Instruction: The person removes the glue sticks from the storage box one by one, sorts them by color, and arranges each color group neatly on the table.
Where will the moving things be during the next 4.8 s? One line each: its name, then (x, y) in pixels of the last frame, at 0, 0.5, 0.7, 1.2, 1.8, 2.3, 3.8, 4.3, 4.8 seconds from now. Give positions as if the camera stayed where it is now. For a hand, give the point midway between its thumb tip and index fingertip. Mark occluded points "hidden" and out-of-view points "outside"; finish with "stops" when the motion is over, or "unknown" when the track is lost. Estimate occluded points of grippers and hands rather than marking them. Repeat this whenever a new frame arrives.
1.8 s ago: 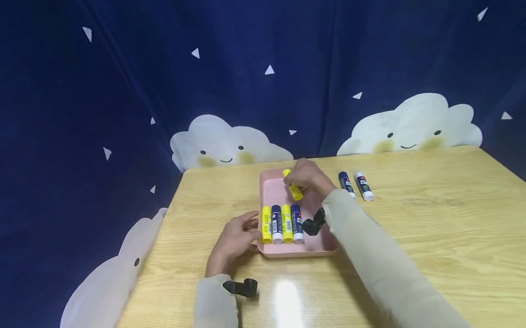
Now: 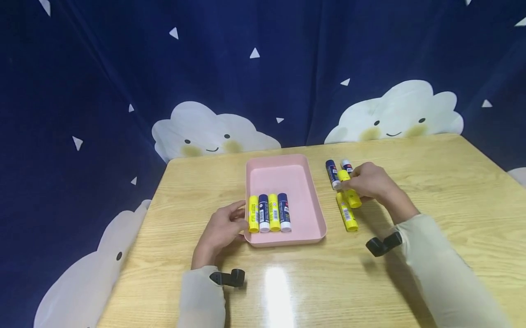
yellow glue stick: (349, 189) (362, 198) (365, 199) (365, 209) (365, 209) (365, 210) hidden (376, 208) (376, 208)
right hand: (345, 189) (360, 194) (362, 196) (363, 206) (363, 208) (364, 205) (324, 185) (299, 191) (288, 202)

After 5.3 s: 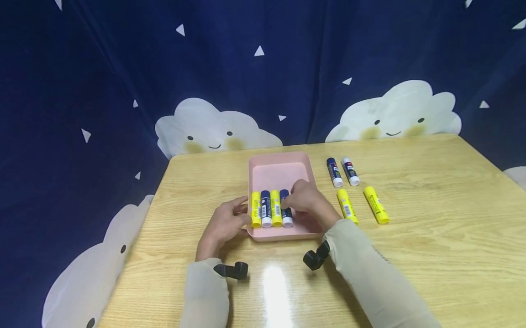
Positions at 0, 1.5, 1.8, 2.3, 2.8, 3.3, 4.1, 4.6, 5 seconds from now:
dark blue glue stick: (286, 209) (305, 199) (313, 192) (332, 185) (351, 176) (369, 170) stops
right hand: (290, 202) (299, 193) (308, 186) (328, 178) (347, 171) (365, 165) stops

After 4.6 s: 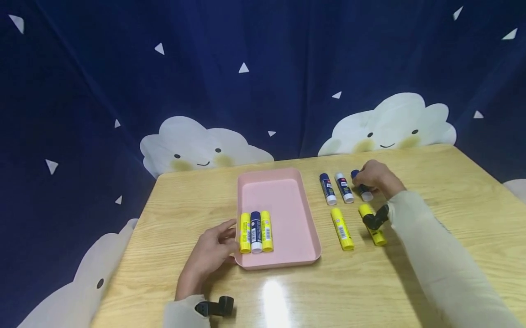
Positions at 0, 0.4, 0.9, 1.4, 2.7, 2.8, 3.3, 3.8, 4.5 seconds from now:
right hand: (359, 182) (360, 182) (361, 182) (362, 176) (289, 196) (285, 199) (270, 219) stops

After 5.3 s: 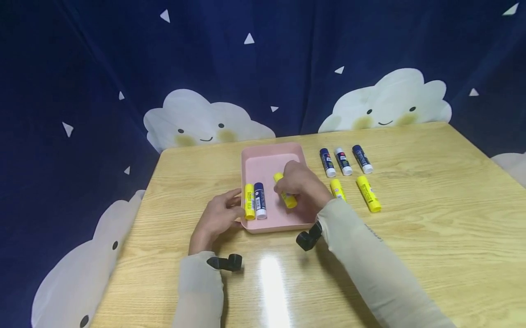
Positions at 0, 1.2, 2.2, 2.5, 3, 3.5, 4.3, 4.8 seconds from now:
yellow glue stick: (285, 190) (337, 179) (386, 182) (390, 184) (391, 190) stops
right hand: (284, 187) (333, 174) (383, 174) (388, 176) (389, 183) (387, 184) (389, 183) (384, 173)

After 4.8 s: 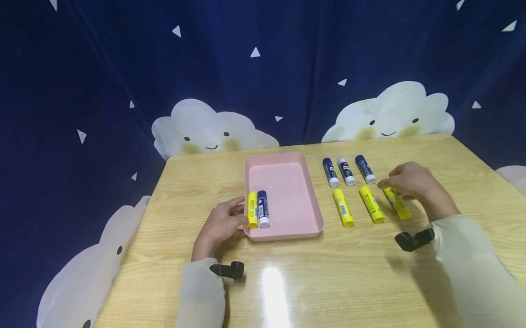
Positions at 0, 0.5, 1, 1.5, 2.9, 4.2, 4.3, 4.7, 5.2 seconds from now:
dark blue glue stick: (263, 209) (263, 209) (263, 209) (263, 209) (262, 207) (277, 201) (279, 200) (287, 195) (307, 187)
right hand: (387, 182) (358, 174) (320, 177) (293, 184) (265, 203) (275, 197) (277, 196) (285, 190) (304, 181)

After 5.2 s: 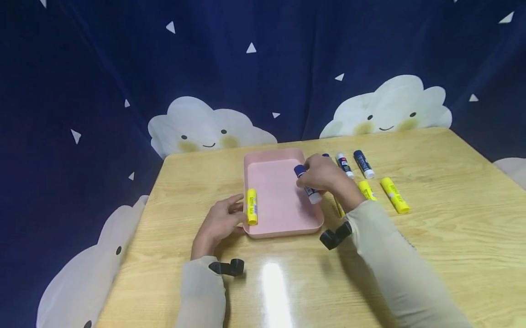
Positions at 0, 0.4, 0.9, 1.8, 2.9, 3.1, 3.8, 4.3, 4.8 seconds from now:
dark blue glue stick: (307, 184) (327, 182) (351, 177) (379, 165) stops
right hand: (304, 178) (324, 174) (346, 172) (377, 159) (380, 157) (379, 157) (379, 160) (379, 160) (376, 154)

